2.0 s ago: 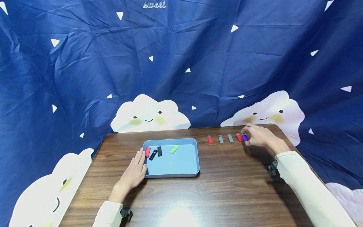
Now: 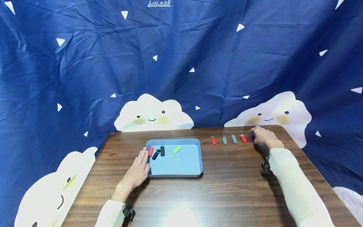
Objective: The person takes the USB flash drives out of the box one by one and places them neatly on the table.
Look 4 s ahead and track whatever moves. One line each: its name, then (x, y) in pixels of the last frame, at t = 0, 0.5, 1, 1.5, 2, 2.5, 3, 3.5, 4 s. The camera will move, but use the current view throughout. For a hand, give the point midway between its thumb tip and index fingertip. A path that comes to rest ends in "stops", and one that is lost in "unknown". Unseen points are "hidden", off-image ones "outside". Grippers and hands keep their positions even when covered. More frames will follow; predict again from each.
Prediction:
right hand: (256, 136) (256, 137) (256, 137) (254, 135) (241, 134) (221, 135) (202, 138) (191, 140) (181, 143)

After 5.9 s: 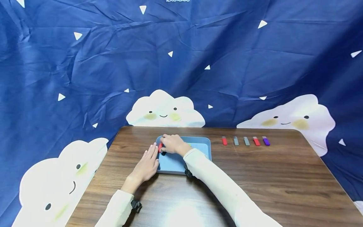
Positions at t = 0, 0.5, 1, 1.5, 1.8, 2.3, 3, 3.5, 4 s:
red USB flash drive: (160, 147) (160, 147) (160, 148) (162, 149) (164, 148) (166, 145) (174, 142) (182, 142) (187, 141)
right hand: (165, 146) (164, 146) (164, 145) (165, 146) (168, 146) (170, 146) (177, 143) (185, 143) (190, 143)

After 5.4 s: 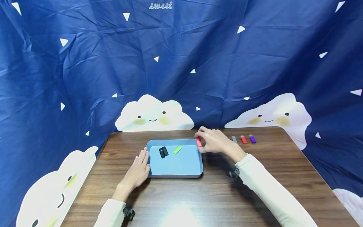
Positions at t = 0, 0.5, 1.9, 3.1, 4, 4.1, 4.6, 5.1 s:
red USB flash drive: (199, 143) (206, 143) (219, 151) (218, 158) stops
right hand: (201, 143) (208, 144) (221, 151) (220, 157) (220, 158) (220, 158) (220, 153) (217, 149)

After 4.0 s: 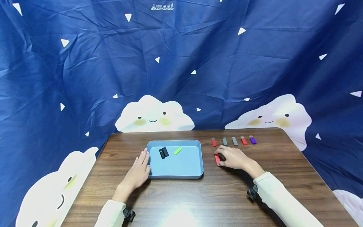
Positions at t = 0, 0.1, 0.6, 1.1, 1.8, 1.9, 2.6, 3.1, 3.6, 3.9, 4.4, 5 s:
right hand: (220, 159) (220, 159) (221, 153) (217, 150) (204, 144) (202, 144) (188, 142) (180, 144) (175, 146) (172, 146) (169, 148) (168, 152)

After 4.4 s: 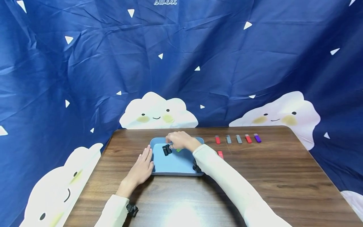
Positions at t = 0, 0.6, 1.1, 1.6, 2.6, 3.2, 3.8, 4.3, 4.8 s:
black USB flash drive: (169, 149) (169, 149) (172, 150) (172, 151) (176, 150) (184, 148) (192, 147) (197, 147) (204, 148)
right hand: (172, 145) (171, 149) (174, 151) (174, 151) (178, 151) (186, 148) (195, 148) (200, 148) (206, 148)

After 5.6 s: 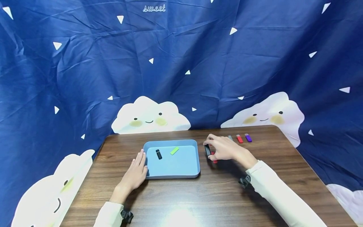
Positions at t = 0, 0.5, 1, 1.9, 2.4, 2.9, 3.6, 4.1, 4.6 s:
black USB flash drive: (208, 150) (215, 149) (219, 150) (225, 154) stops
right hand: (210, 150) (218, 150) (222, 151) (228, 154) stops

